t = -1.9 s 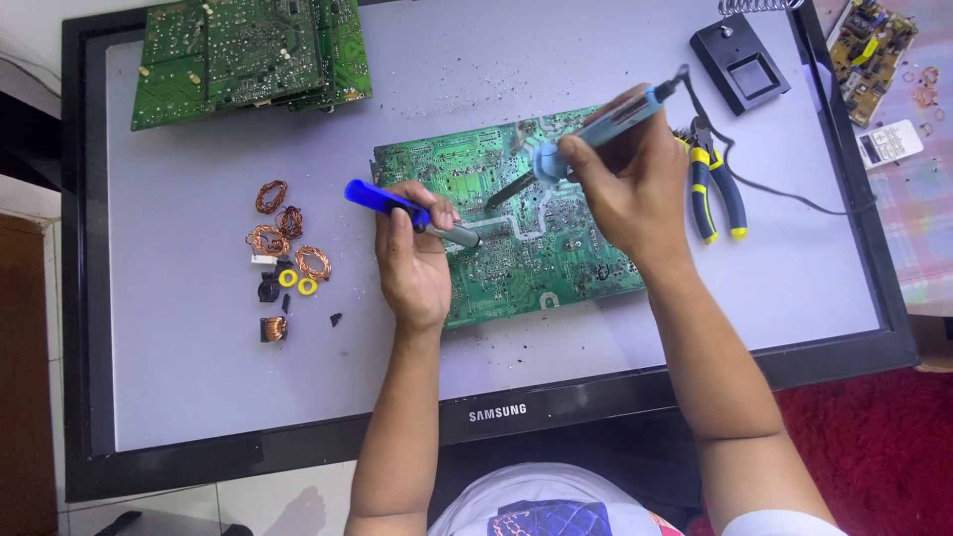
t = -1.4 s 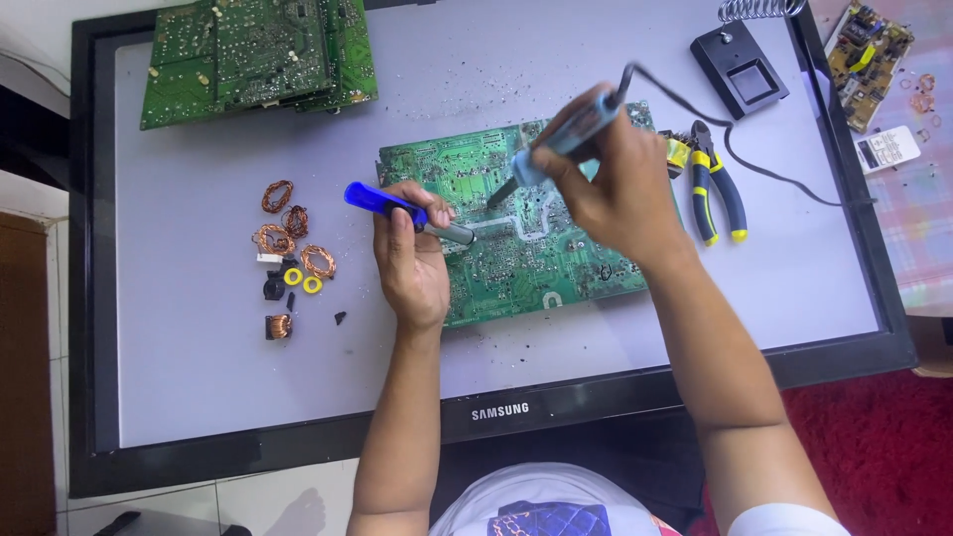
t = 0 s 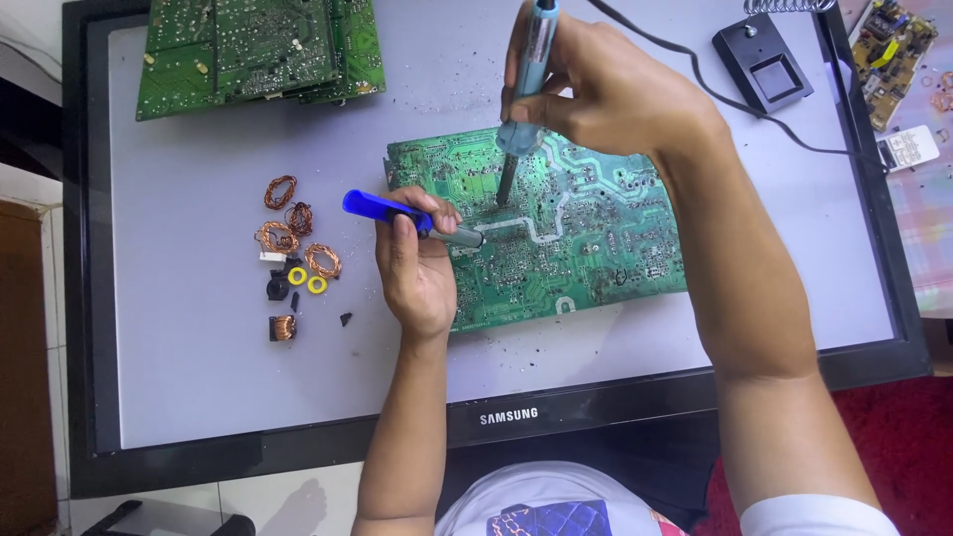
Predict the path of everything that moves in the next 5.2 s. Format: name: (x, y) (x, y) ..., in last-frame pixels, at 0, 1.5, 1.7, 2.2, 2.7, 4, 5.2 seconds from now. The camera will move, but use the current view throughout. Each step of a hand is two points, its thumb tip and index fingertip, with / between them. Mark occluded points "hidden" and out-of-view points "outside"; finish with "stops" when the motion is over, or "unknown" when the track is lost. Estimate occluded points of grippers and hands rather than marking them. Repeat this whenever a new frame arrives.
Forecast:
light blue soldering iron: (524, 112) (603, 133) (601, 135) (571, 142) (584, 165) (669, 164) (613, 176)
blue and silver desoldering pump: (420, 222) (404, 227) (407, 226) (393, 216) (422, 186) (483, 165) (438, 217)
left hand: (404, 221)/(429, 212) (386, 226)/(413, 217) (390, 224)/(414, 218) (396, 216)/(397, 190) (442, 177)/(435, 165) (499, 160)/(508, 157) (427, 213)/(455, 216)
right hand: (513, 111)/(515, 83) (613, 99)/(648, 94) (602, 114)/(635, 95) (562, 141)/(582, 114) (580, 166)/(587, 150) (679, 156)/(704, 141) (619, 162)/(646, 150)

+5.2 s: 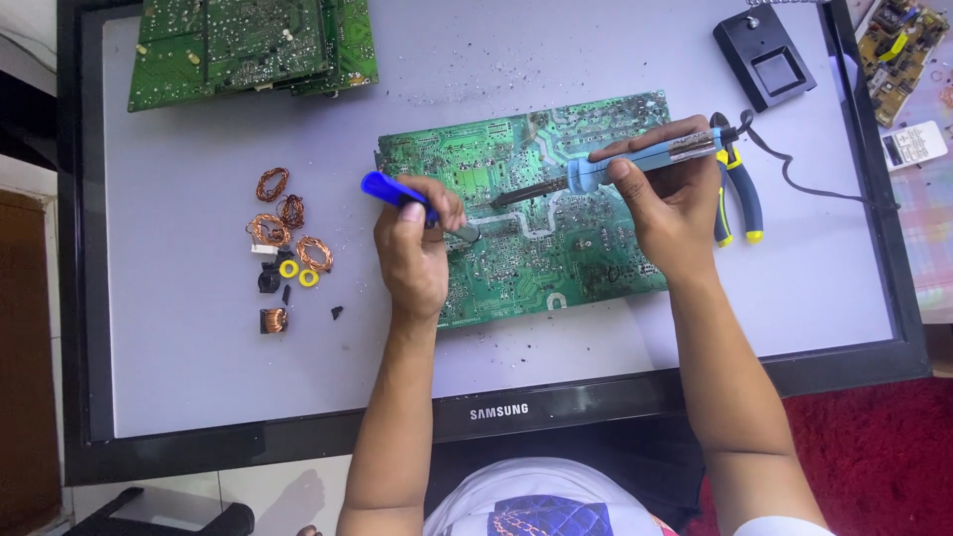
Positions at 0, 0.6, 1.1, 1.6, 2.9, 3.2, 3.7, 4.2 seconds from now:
light blue soldering iron: (603, 173) (603, 175) (607, 180) (602, 183) (576, 128) (558, 137) (589, 141) (580, 110)
blue and silver desoldering pump: (424, 213) (376, 203) (371, 202) (358, 205) (360, 207) (360, 207) (345, 207) (329, 211)
left hand: (413, 209)/(442, 212) (382, 197)/(376, 180) (372, 190)/(365, 173) (345, 189)/(343, 176) (350, 190)/(346, 178) (350, 191)/(348, 179) (333, 194)/(329, 181) (318, 199)/(316, 191)
right hand: (609, 159)/(636, 147) (617, 155)/(649, 153) (623, 157)/(652, 158) (609, 165)/(645, 163) (574, 120)/(592, 94) (546, 136)/(561, 118) (588, 131)/(604, 109) (586, 80)/(607, 77)

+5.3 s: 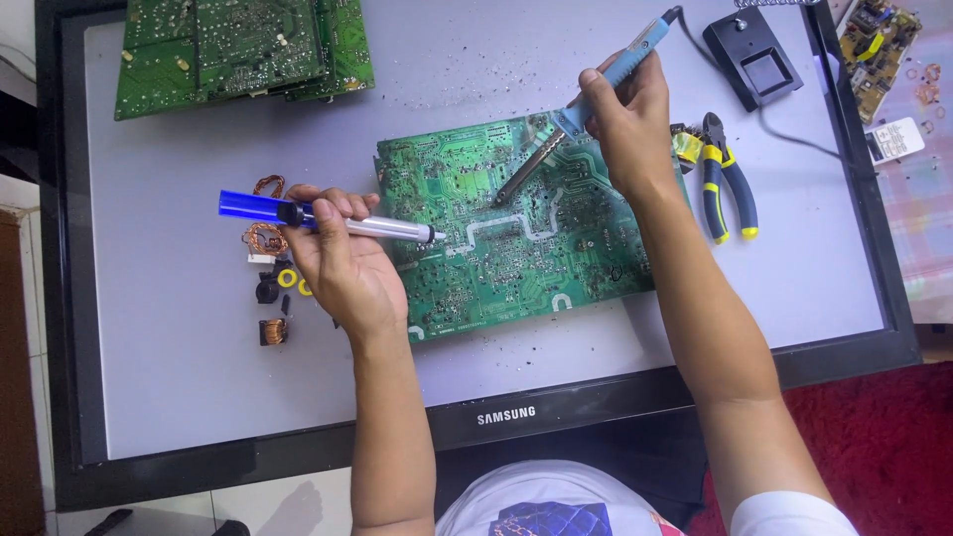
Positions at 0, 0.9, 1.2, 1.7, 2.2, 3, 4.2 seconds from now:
light blue soldering iron: (578, 112) (571, 109) (604, 130) (602, 234) (558, 280) (573, 280) (568, 278)
right hand: (589, 73)/(604, 76) (578, 70)/(592, 65) (624, 98)/(645, 94) (606, 232)/(648, 230) (554, 298)/(572, 288) (576, 287)/(578, 287) (571, 283)/(575, 287)

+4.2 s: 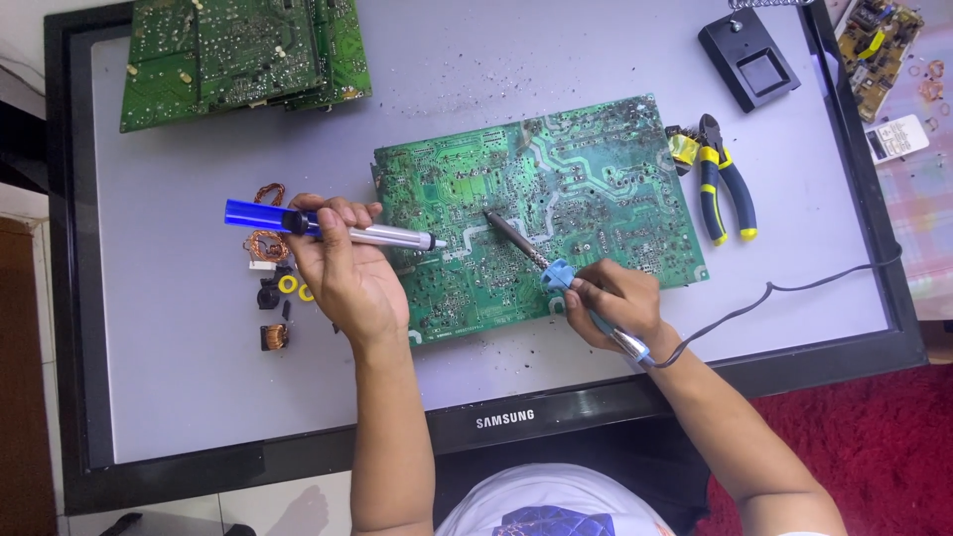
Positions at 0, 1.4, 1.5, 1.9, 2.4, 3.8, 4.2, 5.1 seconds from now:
light blue soldering iron: (564, 281) (567, 279) (569, 278) (587, 270) (593, 263) (596, 252) stops
left hand: (319, 216)/(313, 204) (323, 215)/(317, 202) (321, 217)/(315, 204) (318, 216)/(315, 204) (325, 214)/(319, 203) (334, 214)/(330, 201) stops
right hand: (567, 286)/(572, 290) (573, 283)/(577, 292) (572, 280)/(578, 291) (593, 270)/(596, 280) (598, 263)/(603, 273) (602, 248)/(614, 258) (598, 244)/(609, 254) (602, 245)/(617, 263)

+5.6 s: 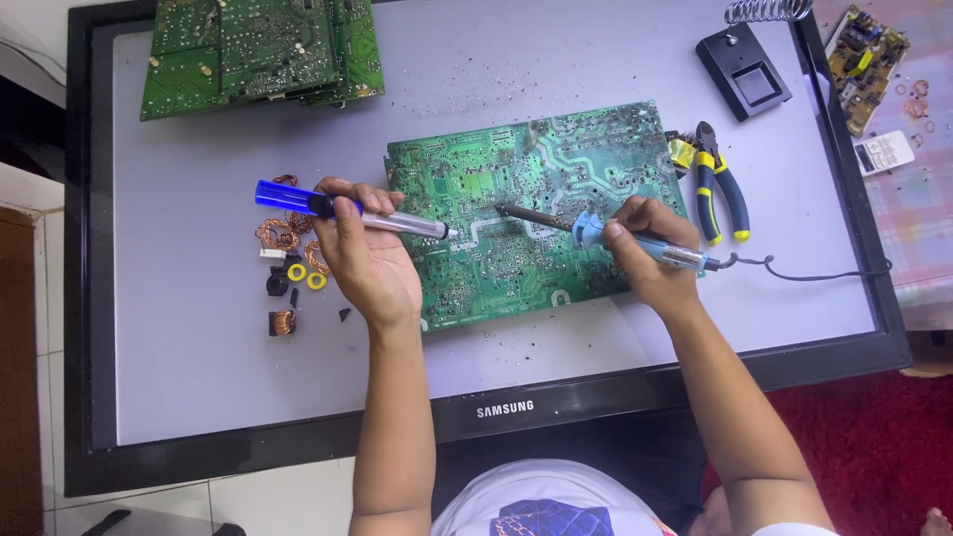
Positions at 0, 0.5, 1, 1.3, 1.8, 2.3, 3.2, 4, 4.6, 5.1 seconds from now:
light blue soldering iron: (597, 234) (587, 185) (554, 176) (540, 144) (543, 135) (560, 134) (605, 188) (602, 200) (615, 207) (604, 199)
blue and silver desoldering pump: (357, 213) (387, 243) (415, 249) (419, 250) (432, 250) (418, 236) (436, 170) (430, 175) (447, 170) (376, 200)
left hand: (337, 202)/(342, 187) (299, 262)/(396, 260) (358, 263)/(428, 271) (371, 264)/(436, 275) (399, 246)/(447, 275) (369, 247)/(431, 256) (445, 160)/(444, 152) (438, 164)/(438, 154) (458, 165)/(464, 153) (381, 188)/(387, 179)
right hand: (606, 220)/(623, 239) (584, 167)/(592, 186) (551, 165)/(566, 184) (539, 132)/(557, 148) (542, 112)/(577, 117) (558, 110)/(593, 121) (606, 163)/(616, 184) (612, 180)/(621, 205) (623, 184)/(637, 200) (615, 176)/(628, 193)

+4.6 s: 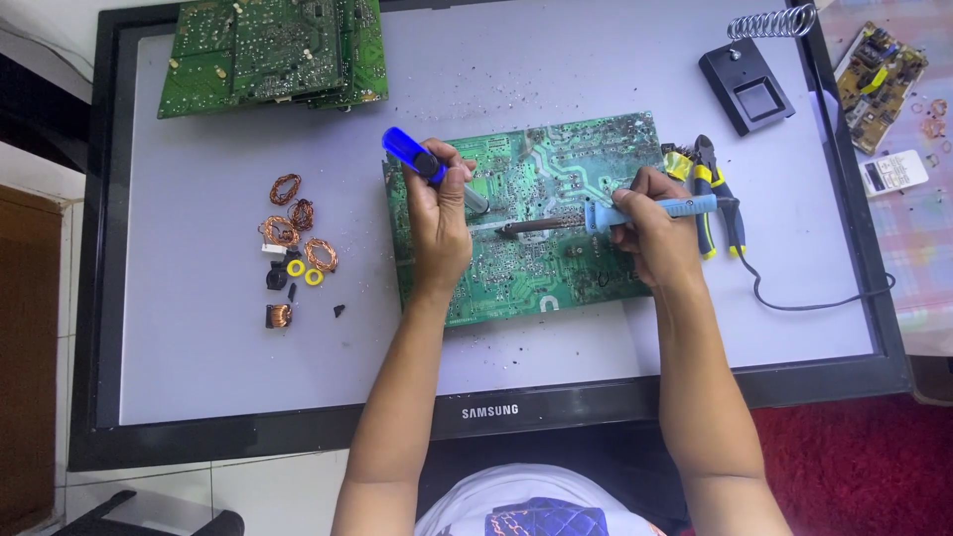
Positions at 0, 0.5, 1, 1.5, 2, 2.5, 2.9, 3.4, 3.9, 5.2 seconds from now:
light blue soldering iron: (608, 216) (597, 209) (591, 221) (584, 221) (561, 182) (576, 176) (596, 197) (595, 200) (579, 230) (566, 246)
blue and silver desoldering pump: (439, 174) (370, 201) (357, 216) (357, 217) (358, 217) (363, 216) (361, 218) stops
left hand: (450, 170)/(456, 159) (375, 189)/(382, 181) (359, 207)/(359, 196) (356, 209)/(356, 198) (359, 207)/(360, 199) (363, 207)/(366, 199) (361, 210)/(364, 199) stops
right hand: (617, 194)/(629, 210) (608, 186)/(621, 203) (596, 201)/(610, 224) (590, 202)/(602, 225) (578, 157)/(575, 173) (587, 155)/(597, 174) (612, 174)/(618, 192) (608, 174)/(616, 195) (579, 216)/(612, 239) (569, 233)/(600, 262)

